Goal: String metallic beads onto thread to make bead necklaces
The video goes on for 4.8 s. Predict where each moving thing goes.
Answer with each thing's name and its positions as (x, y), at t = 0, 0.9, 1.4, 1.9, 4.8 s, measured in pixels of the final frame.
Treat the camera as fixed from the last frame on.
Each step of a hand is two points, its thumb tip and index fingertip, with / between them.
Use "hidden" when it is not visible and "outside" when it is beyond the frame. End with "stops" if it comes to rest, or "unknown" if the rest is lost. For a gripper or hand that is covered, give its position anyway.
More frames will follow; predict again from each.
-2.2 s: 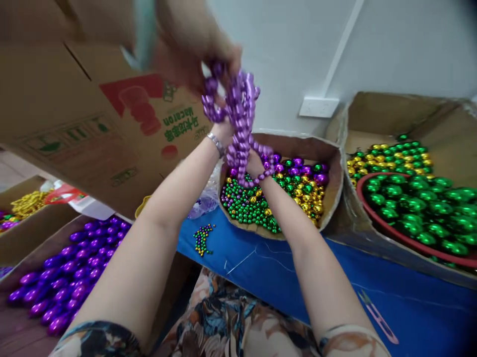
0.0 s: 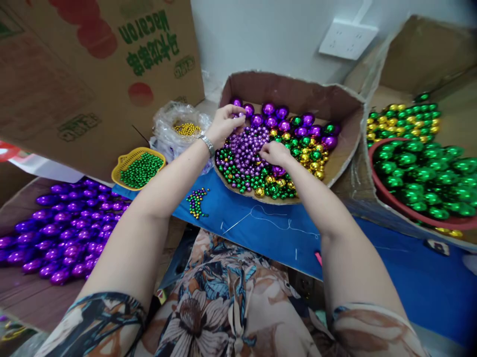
light purple bead strands: (247, 149) (259, 143) (255, 140) (256, 128) (260, 132)
left hand: (246, 120)/(246, 114) (253, 135)/(252, 132) (268, 140)/(264, 133) (272, 29)/(261, 43) (256, 87)/(257, 88)
right hand: (261, 152)/(262, 155) outside unknown

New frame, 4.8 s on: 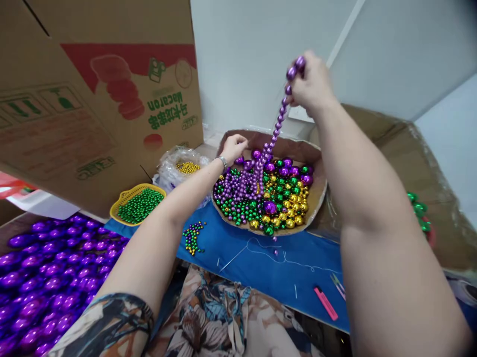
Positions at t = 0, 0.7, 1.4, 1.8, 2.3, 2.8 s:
left hand: (248, 142)/(248, 143) (271, 120)/(262, 134) (259, 22)/(260, 27) (270, 18)/(268, 57) (241, 45)/(247, 73) (249, 126)/(250, 128)
right hand: (285, 76)/(285, 78) (262, 131)/(262, 122) (265, 153)/(263, 153) (260, 160)/(259, 151) (268, 129)/(267, 131) outside/(307, 8)

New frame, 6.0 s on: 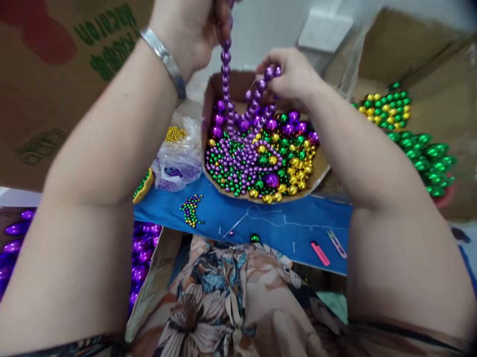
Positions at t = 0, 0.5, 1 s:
right hand: (261, 90)/(256, 80) (255, 178)/(250, 172) (274, 210)/(265, 201)

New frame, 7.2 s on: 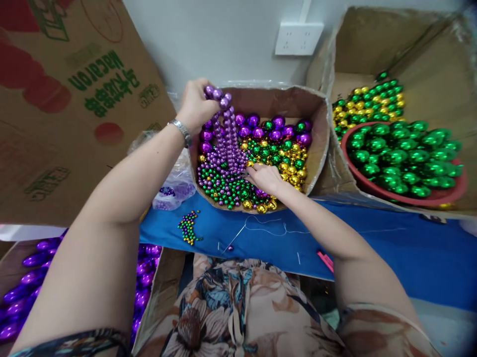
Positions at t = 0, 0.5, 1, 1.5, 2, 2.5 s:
pink thread snips: (250, 169) (240, 167) (234, 162) (239, 165) (247, 161) (248, 84)
left hand: (221, 106)/(219, 99) (229, 103)/(227, 92) (223, 82)/(217, 70) (224, 90)/(217, 83) (222, 77)/(222, 84) outside/(243, 23)
right hand: (245, 177)/(249, 172) (238, 169)/(243, 167) (235, 163)/(239, 162) (240, 167)/(244, 162) (248, 162)/(250, 158) (239, 81)/(227, 79)

